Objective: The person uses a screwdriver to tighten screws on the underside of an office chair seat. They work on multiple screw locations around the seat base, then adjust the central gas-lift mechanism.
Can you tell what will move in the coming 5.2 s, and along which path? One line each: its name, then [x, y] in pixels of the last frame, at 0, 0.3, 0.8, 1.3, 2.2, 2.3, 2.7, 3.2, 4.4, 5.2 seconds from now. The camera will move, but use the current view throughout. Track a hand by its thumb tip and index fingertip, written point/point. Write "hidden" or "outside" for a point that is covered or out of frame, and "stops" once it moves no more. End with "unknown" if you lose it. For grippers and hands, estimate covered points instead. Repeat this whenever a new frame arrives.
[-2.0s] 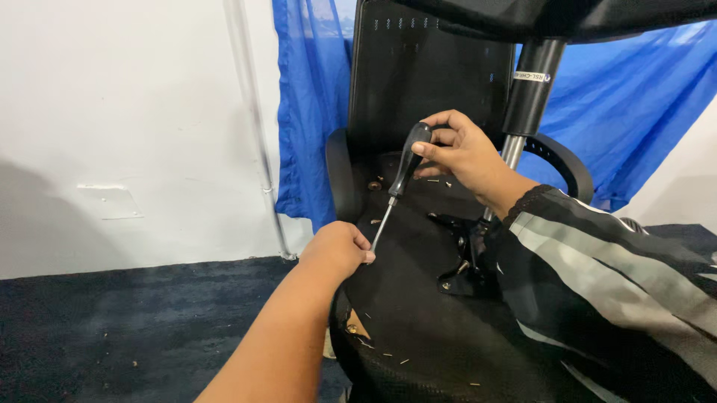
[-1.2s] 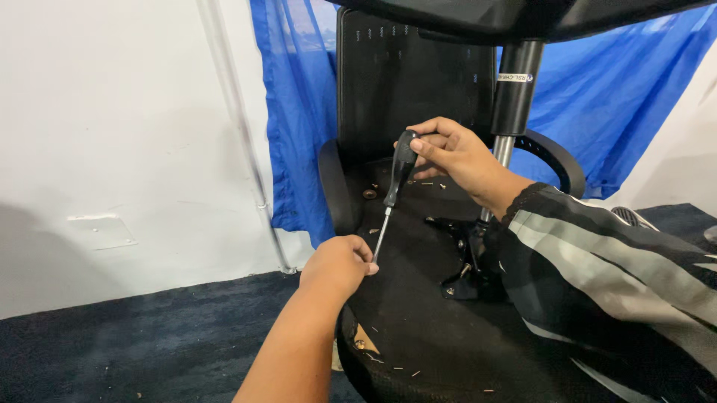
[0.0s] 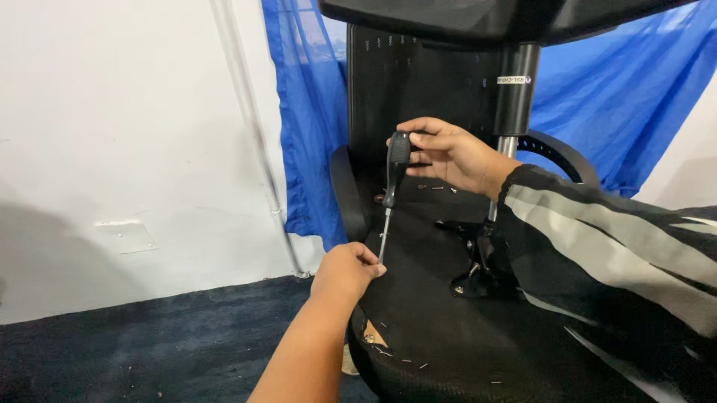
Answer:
right hand: [416, 135]/[400, 130] [402, 131]/[383, 124] [412, 133]/[388, 128] [413, 139]/[406, 135] [404, 143]/[409, 146] [404, 143]/[401, 148] [409, 151]/[405, 141] [411, 152]/[407, 143] [409, 153]/[415, 161] [404, 154]/[408, 156]

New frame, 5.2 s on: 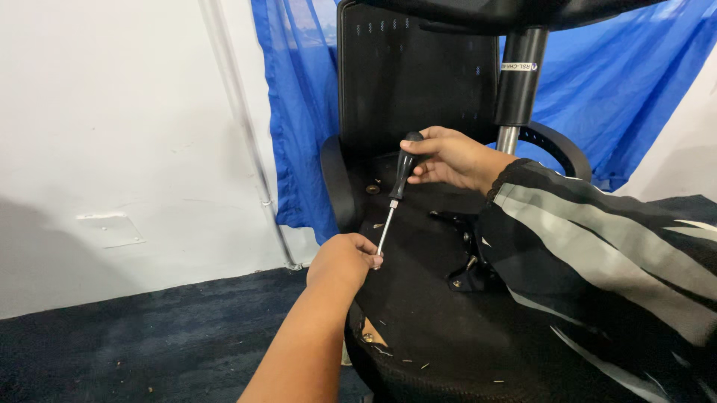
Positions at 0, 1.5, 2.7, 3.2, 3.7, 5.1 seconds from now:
right hand: [403, 142]/[406, 144] [405, 145]/[390, 119] [406, 129]/[407, 126] [404, 130]/[413, 131] [403, 136]/[403, 127] [405, 133]/[401, 125]

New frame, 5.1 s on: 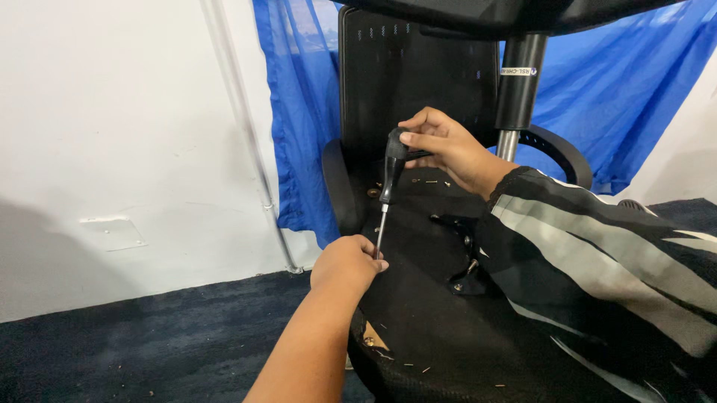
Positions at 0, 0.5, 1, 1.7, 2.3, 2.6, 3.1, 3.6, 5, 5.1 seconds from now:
right hand: [405, 138]/[402, 130] [412, 127]/[414, 130] [416, 130]/[415, 134] [409, 137]/[403, 130] stops

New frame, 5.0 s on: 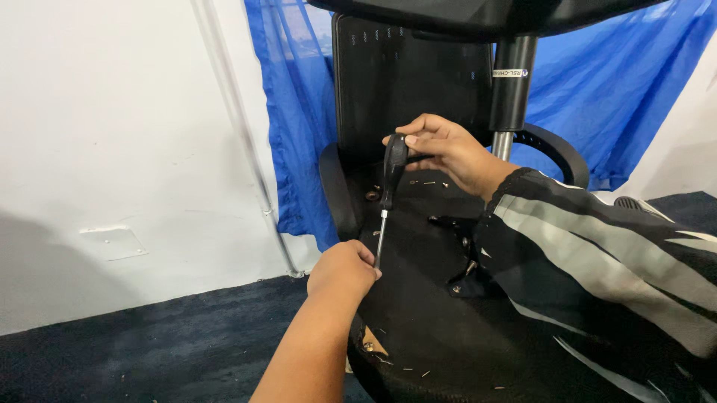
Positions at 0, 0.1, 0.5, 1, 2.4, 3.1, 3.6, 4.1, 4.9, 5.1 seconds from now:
right hand: [409, 139]/[401, 133] [406, 139]/[399, 134] [403, 141]/[407, 142] [407, 141]/[402, 137] [403, 152]/[396, 137] [401, 153]/[400, 139] [401, 160]/[397, 138] stops

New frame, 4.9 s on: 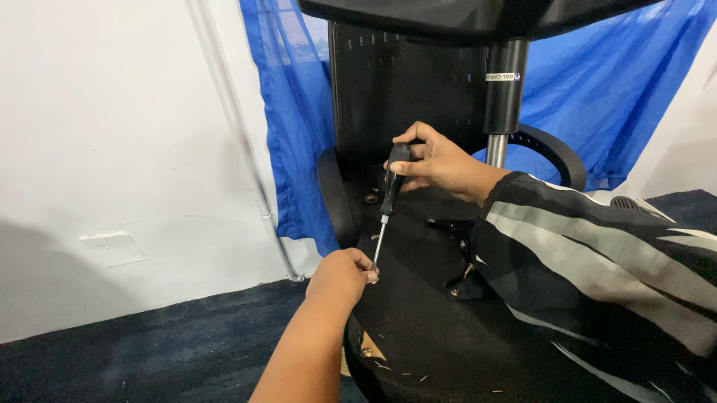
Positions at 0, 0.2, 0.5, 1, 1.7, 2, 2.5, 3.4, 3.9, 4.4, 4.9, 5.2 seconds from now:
black-handled screwdriver: [388, 201] [389, 201] [390, 201] [399, 192] [415, 179] [414, 179] [417, 182] [523, 198] [593, 212] [613, 208] [634, 227] [637, 226]
left hand: [375, 276]/[371, 273] [374, 276]/[371, 273] [375, 277]/[372, 273] [392, 277]/[387, 267] [501, 319]/[457, 263] [496, 324]/[472, 288] [452, 294]/[449, 291] [502, 311]/[503, 287] [561, 294]/[548, 272] [558, 296]/[555, 266] [560, 294]/[554, 287] [555, 294]/[550, 284]
right hand: [393, 167]/[394, 143] [395, 166]/[396, 145] [396, 166]/[398, 146] [401, 148]/[401, 134] [410, 144]/[416, 125] [411, 147]/[418, 128] [415, 144]/[419, 123] [538, 137]/[521, 122] [607, 164]/[597, 132] [629, 163]/[621, 131] [644, 205]/[635, 146] [652, 207]/[645, 149]

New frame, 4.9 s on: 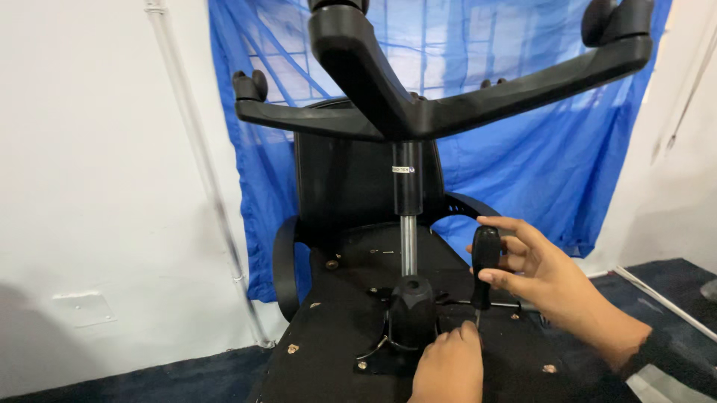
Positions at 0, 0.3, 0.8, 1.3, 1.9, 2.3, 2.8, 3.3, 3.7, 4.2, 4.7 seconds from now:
black-handled screwdriver: [482, 291] [488, 288] [481, 262] [475, 260] [481, 260] [482, 260] [482, 259] [476, 258] [476, 256] [475, 254] [469, 251]
left hand: [473, 343]/[467, 337] [471, 343]/[466, 334] [484, 336]/[470, 311] [479, 328]/[467, 310] [482, 331]/[467, 303] [483, 334]/[470, 323] [487, 302]/[470, 279] [453, 170]/[468, 192] [463, 188]/[491, 209] [456, 186]/[481, 205] [452, 186]/[482, 207]
right hand: [482, 274]/[475, 222] [494, 272]/[486, 222] [485, 256]/[464, 201] [471, 251]/[453, 199] [476, 225]/[469, 198] [489, 215]/[477, 203] [487, 214]/[476, 202] [487, 208]/[469, 198] [478, 226]/[472, 197] [478, 237]/[471, 189] [470, 240]/[467, 191]

